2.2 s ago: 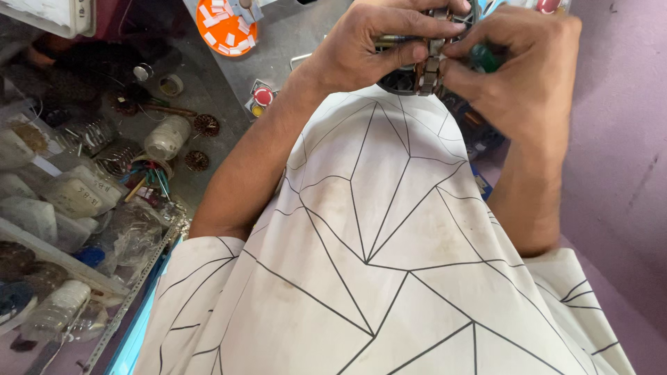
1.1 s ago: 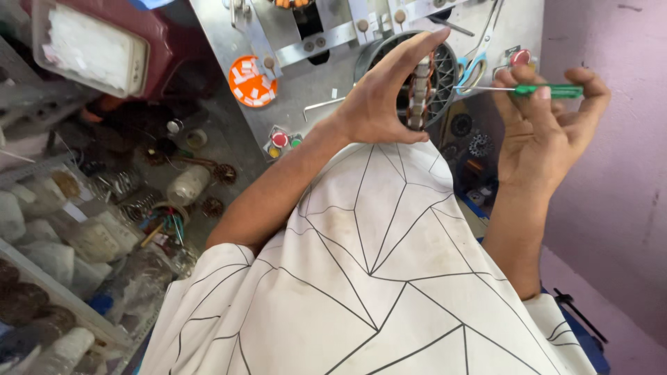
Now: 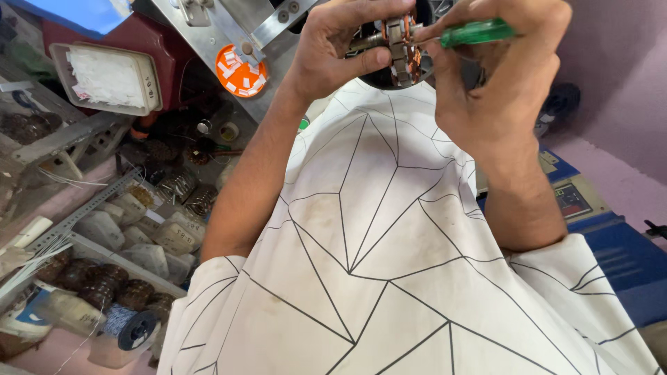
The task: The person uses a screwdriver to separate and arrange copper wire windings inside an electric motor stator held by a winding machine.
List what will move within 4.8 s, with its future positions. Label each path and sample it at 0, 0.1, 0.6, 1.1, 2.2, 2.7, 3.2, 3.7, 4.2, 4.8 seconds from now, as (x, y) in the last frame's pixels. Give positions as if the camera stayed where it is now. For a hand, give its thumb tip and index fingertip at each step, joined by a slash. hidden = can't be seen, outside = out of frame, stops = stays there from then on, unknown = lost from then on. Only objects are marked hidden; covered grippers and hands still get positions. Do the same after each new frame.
green-handled screwdriver: (461, 36) (508, 39) (467, 14) outside (428, 90) (434, 101) (450, 109) (470, 95) (451, 104) (455, 65)
copper-wound stator with shaft: (400, 47) (400, 41) (403, 53) (391, 16) (391, 16) (391, 16) (391, 16) (404, 37) (413, 50) (413, 52)
small white insulation paper piece: hidden hidden hidden hidden (368, 91) (384, 102) (401, 103) (423, 57) (424, 61) hidden
left hand: (391, 59)/(405, 3) (385, 57)/(399, 7) (397, 62)/(409, 24) (329, 55)/(324, 49) (361, 102)/(349, 82) (377, 107)/(374, 93) (391, 108)/(386, 97) (389, 61)/outside (407, 79)/(421, 25) (404, 68)/(419, 25)
right hand: (442, 41)/(505, 19) (461, 31)/(553, 4) (459, 42)/outside outside (375, 96)/(381, 79) (394, 99)/(398, 88) (404, 106)/(411, 89) (428, 64)/(439, 52) (425, 67)/(433, 62) (425, 67)/(428, 52)

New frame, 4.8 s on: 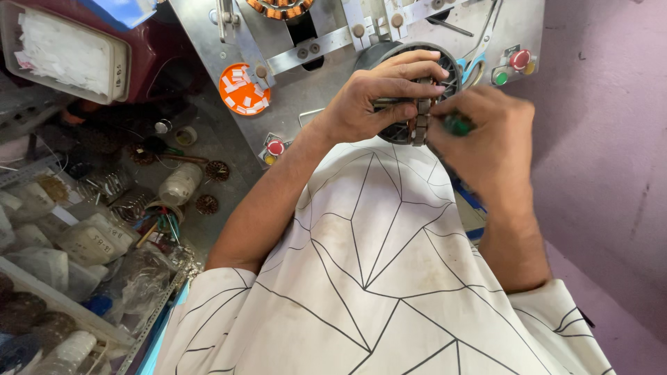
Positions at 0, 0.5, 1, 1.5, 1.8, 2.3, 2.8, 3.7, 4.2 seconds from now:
green-handled screwdriver: (455, 125) (480, 100) (492, 114) (520, 114) (532, 122) (546, 118) (548, 119) (530, 103) (508, 97)
copper-wound stator with shaft: (422, 108) (426, 107) (430, 97) (422, 105) (434, 99) (433, 107) (433, 107) (433, 107) (427, 116)
left hand: (419, 118)/(438, 91) (417, 130)/(443, 72) (424, 138)/(435, 55) (432, 140)/(446, 48) (435, 118)/(442, 57) (350, 64)/(325, 57) (335, 48)/(271, 23) (385, 95)/(384, 57) (418, 114)/(443, 87)
right hand: (432, 121)/(438, 111) (436, 114)/(444, 101) (463, 105)/(486, 63) (503, 113)/(560, 92) (500, 122)/(585, 105) (522, 120)/(573, 111) (518, 129)/(608, 117) (498, 114)/(613, 94) (480, 103)/(570, 68)

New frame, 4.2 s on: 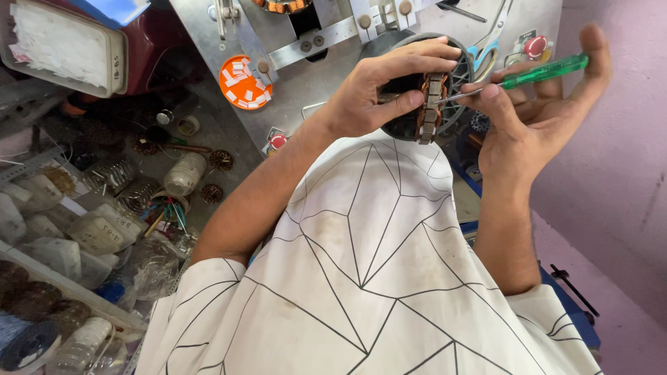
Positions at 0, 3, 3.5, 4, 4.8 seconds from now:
green-handled screwdriver: (518, 80) (456, 90) (453, 94) (445, 94) (457, 92)
left hand: (422, 100)/(448, 70) (427, 92)/(430, 83) (423, 92)/(422, 87) (425, 91)/(421, 87) (419, 88)/(423, 79)
right hand: (488, 88)/(588, 47) (491, 83)/(506, 74) (493, 87)/(497, 87) (488, 90)/(485, 87) (485, 95)/(566, 87)

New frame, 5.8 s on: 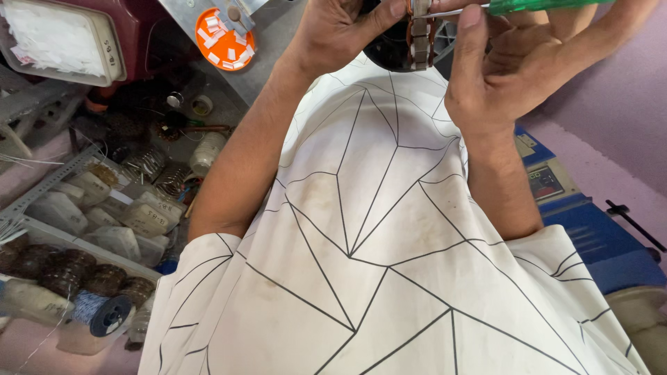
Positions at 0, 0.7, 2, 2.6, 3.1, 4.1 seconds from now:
green-handled screwdriver: (502, 5) (435, 57) outside outside (411, 68) (520, 10)
copper-wound stator with shaft: (420, 29) (419, 31) (415, 44) (408, 43) (402, 47) (411, 39)
left hand: (398, 10)/(402, 8) (400, 13)/(403, 6) (412, 46)/outside (410, 51)/outside (405, 39)/outside (404, 35)/outside
right hand: (472, 16)/outside (427, 44)/(441, 59) outside (450, 9)/outside (415, 47)/(415, 68) (471, 10)/outside

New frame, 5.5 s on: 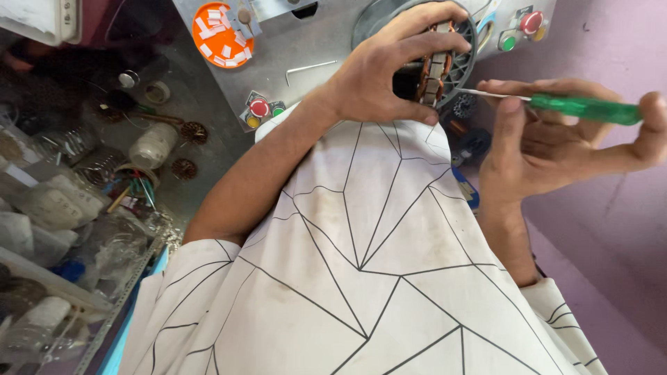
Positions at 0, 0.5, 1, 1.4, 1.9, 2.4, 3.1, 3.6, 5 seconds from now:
green-handled screwdriver: (552, 103) (500, 125) (562, 69) (533, 35) (606, 117) (530, 98) (531, 95) (455, 125) (472, 120)
copper-wound stator with shaft: (435, 71) (453, 59) (453, 66) (449, 75) (448, 64) (448, 64) (448, 64) (448, 64) (430, 76)
small white insulation paper piece: hidden hidden hidden hidden hidden hidden (216, 36) (232, 44) (440, 84)
left hand: (429, 122)/(463, 52) (433, 79)/(452, 47) (431, 75)/(455, 51) (430, 89)/(455, 57) (392, 75)/(392, 29) (235, 56)/(222, 45) (223, 30)/(216, 21) (235, 45)/(229, 35) (417, 82)/(449, 39)
right hand: (517, 95)/(639, 118) (472, 99)/(540, 143) (510, 61)/(631, 56) (497, 53)/outside (574, 109)/(666, 90) (528, 89)/(536, 60) (511, 89)/(519, 70) (420, 114)/(419, 98) (443, 89)/(456, 90)

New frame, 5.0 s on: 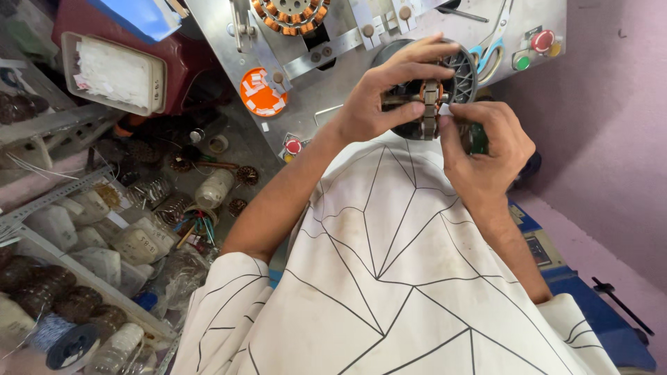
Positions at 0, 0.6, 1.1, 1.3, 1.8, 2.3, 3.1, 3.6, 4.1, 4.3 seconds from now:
green-handled screwdriver: (477, 138) (460, 133) (492, 100) (493, 96) (491, 99) (538, 90) (489, 119) (537, 71) (520, 48) (491, 80)
copper-wound stator with shaft: (430, 104) (427, 103) (429, 108) (430, 109) (430, 111) (427, 101) (442, 87) (439, 86) (446, 87) (437, 83)
left hand: (423, 110)/(445, 73) (423, 111)/(440, 83) (426, 114)/(447, 80) (426, 124)/(446, 81) (426, 125)/(447, 87) (436, 147)/(448, 43) (428, 95)/(450, 60) (427, 90)/(449, 60) (437, 94)/(434, 27) (431, 87)/(424, 27)
right hand: (448, 114)/(458, 113) (443, 112)/(446, 109) (451, 116)/(454, 101) (452, 111)/(457, 100) (448, 111)/(463, 96) (543, 82)/(593, 61) (464, 106)/(521, 121) (496, 74)/(581, 52) (486, 69)/(551, 10) (471, 80)/(526, 49)

